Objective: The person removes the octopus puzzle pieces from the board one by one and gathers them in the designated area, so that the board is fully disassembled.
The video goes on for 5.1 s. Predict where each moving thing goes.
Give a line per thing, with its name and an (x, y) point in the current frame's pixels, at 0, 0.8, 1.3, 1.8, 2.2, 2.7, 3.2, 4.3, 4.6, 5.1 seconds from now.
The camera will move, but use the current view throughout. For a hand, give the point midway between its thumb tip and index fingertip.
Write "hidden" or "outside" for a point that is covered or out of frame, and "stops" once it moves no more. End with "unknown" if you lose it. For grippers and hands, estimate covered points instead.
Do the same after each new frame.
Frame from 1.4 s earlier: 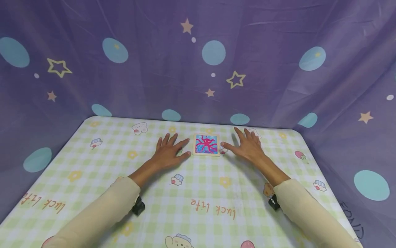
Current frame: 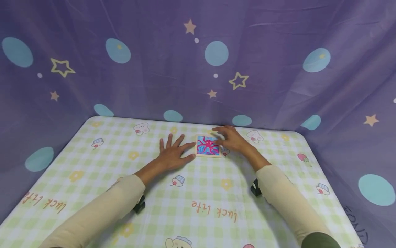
blue corner puzzle piece with pink tentacle: (201, 139) (201, 139) (201, 138) (202, 137) (202, 138) (205, 135) (214, 135) (229, 140) stops
right hand: (208, 136) (200, 139) (198, 141) (199, 140) (198, 137) (202, 134) (212, 134) (226, 138) stops

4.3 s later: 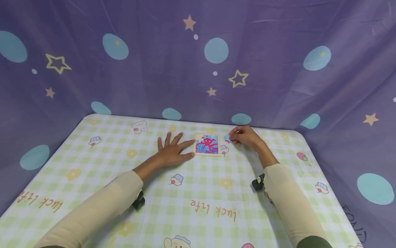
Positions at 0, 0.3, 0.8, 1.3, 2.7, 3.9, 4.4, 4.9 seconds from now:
blue and pink edge puzzle piece with octopus head top: (207, 138) (207, 138) (207, 138) (207, 138) (208, 138) (208, 135) (209, 136) (214, 133)
right hand: (225, 137) (225, 137) (225, 137) (218, 135) (200, 139) (202, 136) (205, 137) (211, 134)

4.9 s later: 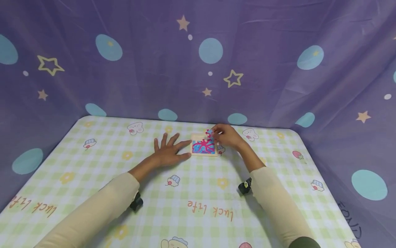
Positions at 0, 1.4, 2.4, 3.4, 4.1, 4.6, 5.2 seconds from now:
blue and pink edge puzzle piece with octopus head top: (210, 133) (234, 139) stops
right hand: (207, 134) (233, 137) (233, 138) (223, 135) (204, 143) stops

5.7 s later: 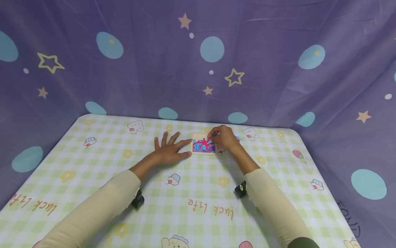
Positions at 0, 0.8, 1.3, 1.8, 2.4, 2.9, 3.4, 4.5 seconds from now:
light blue corner puzzle piece: (212, 136) (216, 140) (221, 143) (230, 143) (243, 140) (245, 140) (244, 139) hidden
right hand: (206, 138) (212, 140) (218, 139) (228, 140) (241, 137) (242, 137) (243, 136) (218, 135)

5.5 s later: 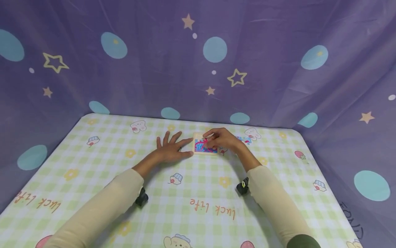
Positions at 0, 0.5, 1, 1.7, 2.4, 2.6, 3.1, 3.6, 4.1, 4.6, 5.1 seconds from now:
blue edge puzzle piece with pink tentacle stripes: (199, 143) (199, 143) (199, 142) (201, 141) (203, 143) (205, 144) (215, 145) (228, 145) (227, 146) (226, 145) hidden
right hand: (200, 142) (199, 144) (199, 143) (200, 141) (202, 140) (204, 141) (214, 141) (228, 144) (226, 145) (224, 143) (209, 142)

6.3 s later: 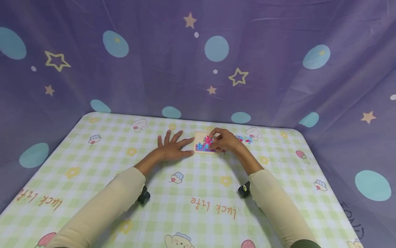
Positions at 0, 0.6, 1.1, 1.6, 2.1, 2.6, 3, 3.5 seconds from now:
pink octopus body puzzle piece: (208, 140) (208, 140) (209, 139) (217, 141) (228, 140) (237, 143) (241, 146) (240, 147)
right hand: (205, 143) (206, 140) (207, 140) (215, 140) (226, 140) (235, 142) (238, 144) (237, 147)

